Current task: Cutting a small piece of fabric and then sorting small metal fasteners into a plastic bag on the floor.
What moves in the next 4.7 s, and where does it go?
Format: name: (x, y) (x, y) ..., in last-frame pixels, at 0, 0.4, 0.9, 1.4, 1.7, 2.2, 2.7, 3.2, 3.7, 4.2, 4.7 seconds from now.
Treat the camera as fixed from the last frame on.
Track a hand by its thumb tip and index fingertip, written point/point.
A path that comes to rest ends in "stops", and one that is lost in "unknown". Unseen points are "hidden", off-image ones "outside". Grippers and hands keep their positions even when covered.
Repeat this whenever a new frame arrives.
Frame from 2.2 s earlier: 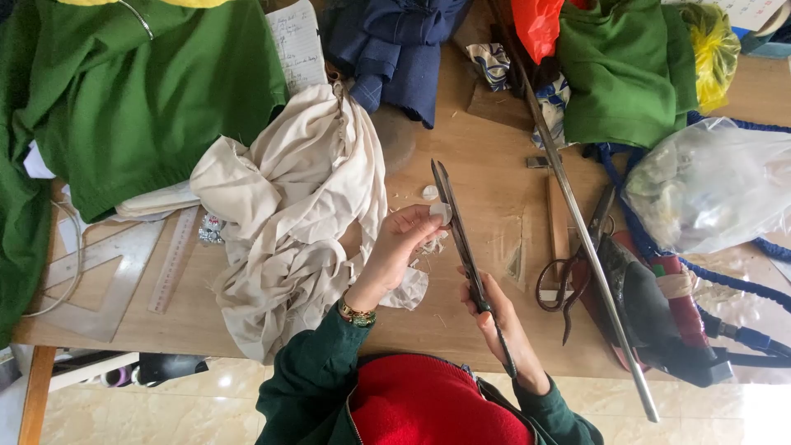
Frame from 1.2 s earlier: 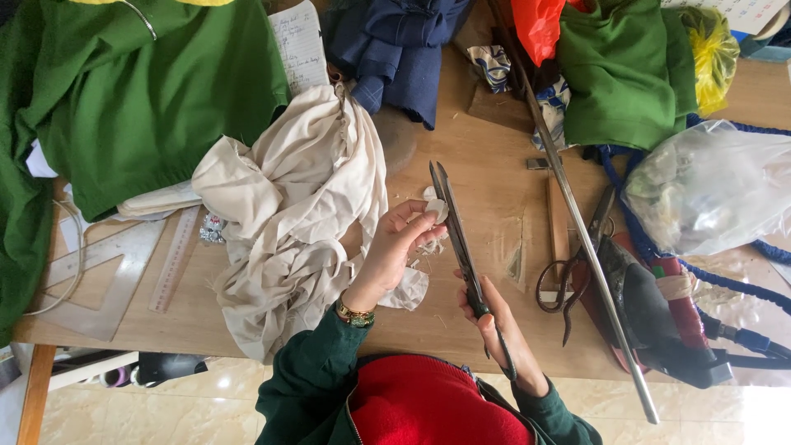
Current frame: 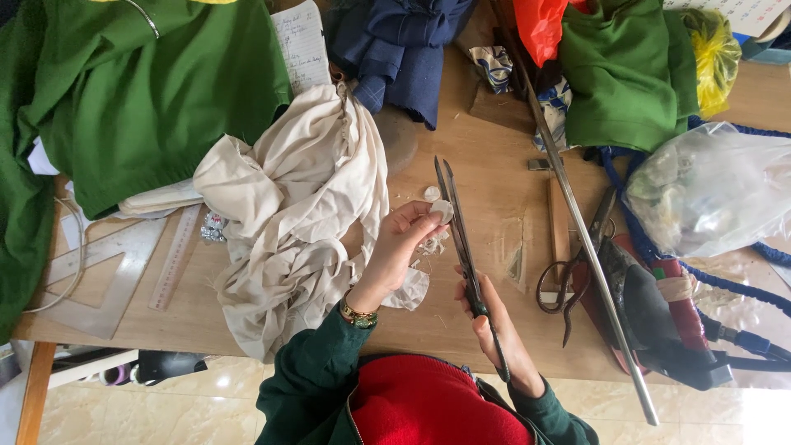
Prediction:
black tailor's scissors: (471, 274) (470, 275) (470, 275) (470, 276) (473, 279) (494, 271) (494, 261) (500, 264) stops
small round fabric piece: (441, 211) (440, 211) (439, 210) (439, 210) (438, 209) (403, 207) (403, 211) (432, 193) (433, 197) (446, 187) (446, 187)
left hand: (435, 219)/(443, 214) (435, 218)/(441, 215) (433, 217)/(440, 211) (433, 216)/(439, 212) (434, 216)/(440, 211) (404, 205)/(402, 212) (401, 206)/(402, 211) (429, 195)/(426, 191) (432, 196)/(422, 187) (407, 303)/(407, 296) (377, 320)/(377, 312)
right hand: (478, 317)/(458, 271) (479, 314)/(457, 273) (479, 315)/(456, 276) (480, 316)/(457, 277) (483, 314)/(457, 280) (471, 298)/(506, 270) (485, 300)/(509, 266) (486, 301)/(512, 267) (489, 302)/(514, 269) (469, 285)/(464, 299) (401, 323)/(401, 317)

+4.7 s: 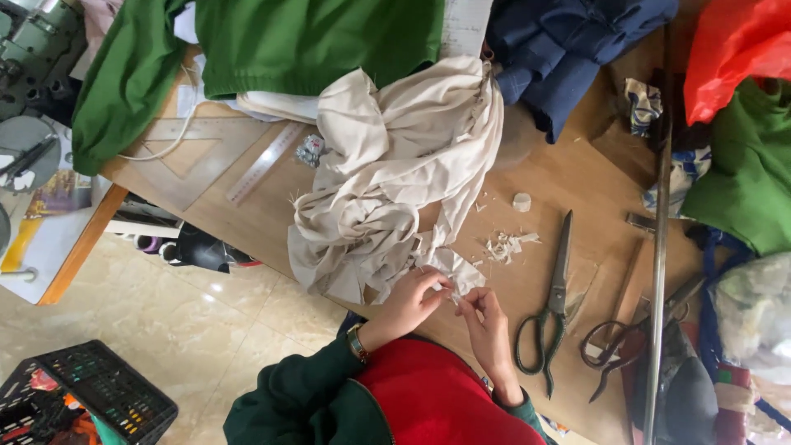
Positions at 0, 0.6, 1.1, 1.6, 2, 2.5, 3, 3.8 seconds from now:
large cream cloth: (395, 179) (417, 155) (469, 165) (486, 170) (413, 154) (340, 149) (413, 153) (528, 34)
left hand: (446, 294)/(450, 287) (409, 246)/(414, 226) (409, 122)/(401, 112) (498, 302)/(512, 250) (409, 177)/(404, 174) (209, 167)/(208, 125) (377, 201)/(326, 161) (345, 150)/(336, 115)
right hand: (462, 307)/(464, 301) (468, 314)/(475, 314) (492, 338)/(504, 349) (503, 351)/(509, 358) (522, 349)/(527, 351) (502, 311)/(503, 304) (424, 184)/(458, 166) outside

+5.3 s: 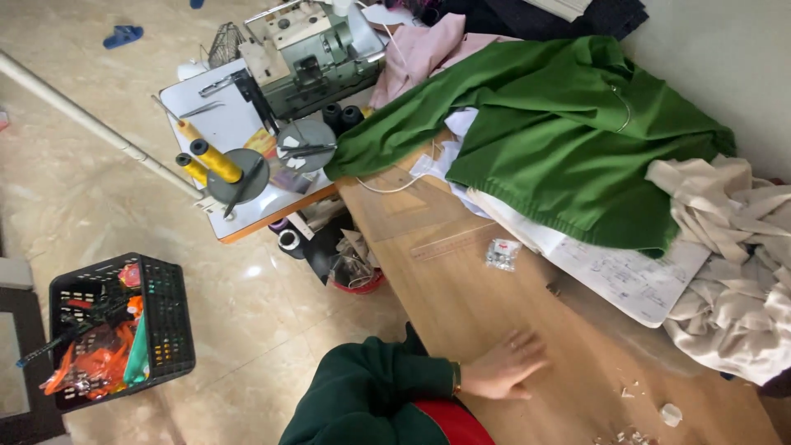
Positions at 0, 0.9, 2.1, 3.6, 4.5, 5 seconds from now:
small round fabric piece: (670, 414) (670, 414) (650, 366) (653, 410) (563, 356) (564, 349)
small zip bag of metal fasteners: hidden hidden hidden hidden outside (656, 364)
left hand: (526, 394)/(546, 359) (628, 433)/(665, 413) (652, 369)/(653, 362) (653, 416)/(656, 410) (573, 369)/(573, 353) (643, 368)/(645, 364)
right hand: (599, 436)/(615, 418) outside outside outside outside (706, 381)/(690, 382)

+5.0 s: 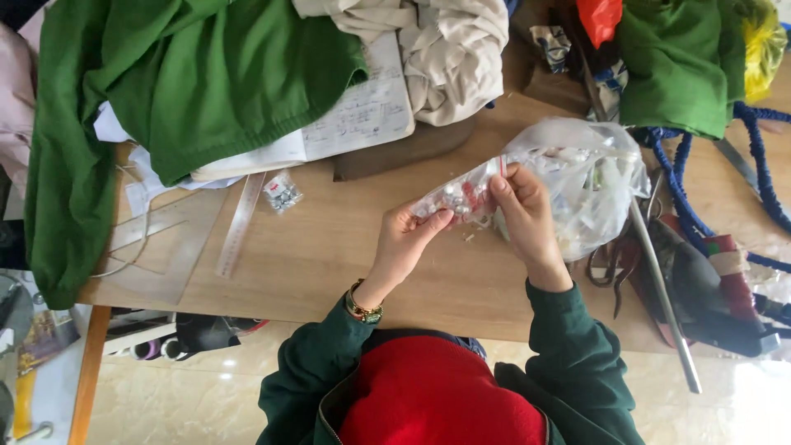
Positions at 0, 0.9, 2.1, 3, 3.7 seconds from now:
small round fabric piece: (411, 239) (385, 247) (463, 274) (685, 368) (711, 385)
small zip bag of metal fasteners: (460, 198) (410, 195) (464, 262) (695, 358) (722, 378)
left hand: (452, 214)/(453, 208) (392, 212)/(359, 150) (472, 284)/(470, 274) (680, 368)/(680, 360) (708, 388)/(702, 375)
right hand: (495, 176)/(489, 184) (434, 191)/(435, 188) (460, 282)/(478, 266) (731, 405)/(736, 397) (755, 403)/(755, 390)

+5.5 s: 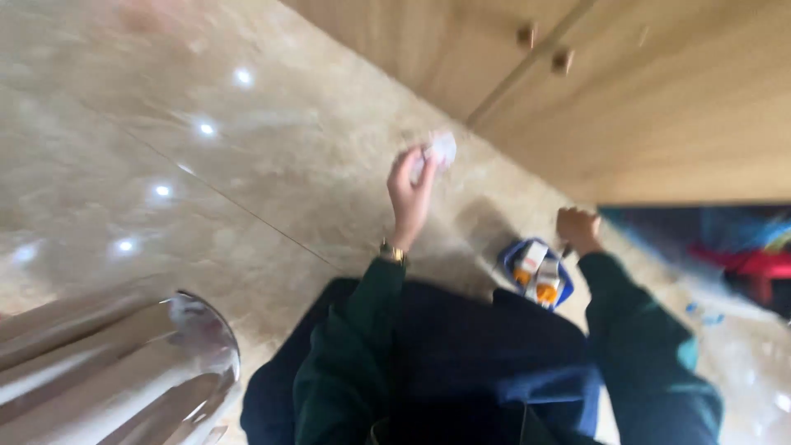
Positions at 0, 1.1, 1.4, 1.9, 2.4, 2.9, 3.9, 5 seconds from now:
small round fabric piece: (433, 155) (412, 187) (395, 183) (389, 182) (401, 176) stops
small zip bag of metal fasteners: (440, 150) (413, 186) (403, 189) (416, 184) stops
blue plastic basket: (536, 274) (457, 176) (468, 146) stops
white plastic bottle: (548, 283) (548, 283) (548, 283) (494, 161) (447, 155) (395, 162) (481, 145) (490, 119)
white plastic bottle: (530, 261) (530, 261) (530, 261) (530, 261) (530, 261) (530, 261) (530, 261) (478, 173)
orange bottle cap: (522, 277) (522, 277) (522, 277) (522, 277) (522, 277) (522, 277) (522, 277) (477, 154)
hammer: (569, 250) (566, 204) stops
left hand: (440, 158)/(431, 148) (414, 187)/(407, 185) (397, 184)/(392, 184) (396, 186)/(383, 178) (458, 164)/(437, 138) (413, 165)/(387, 151) (484, 181)/(448, 135) (489, 175)/(443, 143)
right hand: (565, 222)/(566, 221) (468, 164)/(471, 162) (488, 202)/(468, 178) (492, 158)/(495, 134) (458, 134)/(459, 131) (459, 162)/(480, 142) (485, 133)/(492, 130) (486, 115)/(507, 100)

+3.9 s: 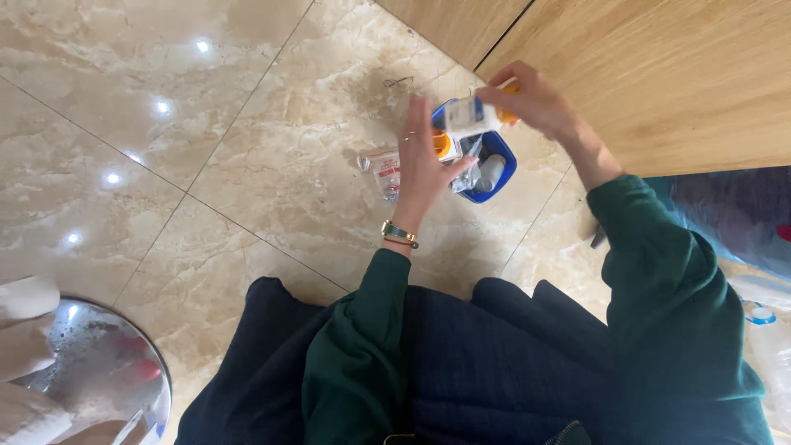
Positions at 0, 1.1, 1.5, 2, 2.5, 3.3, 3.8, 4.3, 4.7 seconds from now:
white plastic bottle: (476, 112) (497, 79) (494, 92) (491, 108) stops
white plastic bottle: (450, 143) (445, 134) (425, 142) (403, 165) (385, 159) (386, 152) (406, 148) (394, 136) (406, 172)
orange bottle cap: (441, 145) (457, 114) (444, 121) (424, 135) (436, 106) (448, 158) (454, 181) stops
left hand: (477, 160)/(430, 97) (484, 154)/(424, 106) (473, 157)/(440, 129) (442, 184)/(435, 155) (405, 171)/(401, 156) (431, 182)/(418, 143) (413, 188)/(393, 161) (410, 186)/(388, 158) (403, 168)/(393, 150)
right hand: (481, 94)/(492, 89) (485, 67)/(514, 46) (428, 129)/(453, 125) (428, 157)/(418, 136) (428, 143)/(420, 112) (438, 203)/(430, 145) (448, 156)/(436, 143) (443, 148)/(425, 132) (437, 191)/(430, 163)

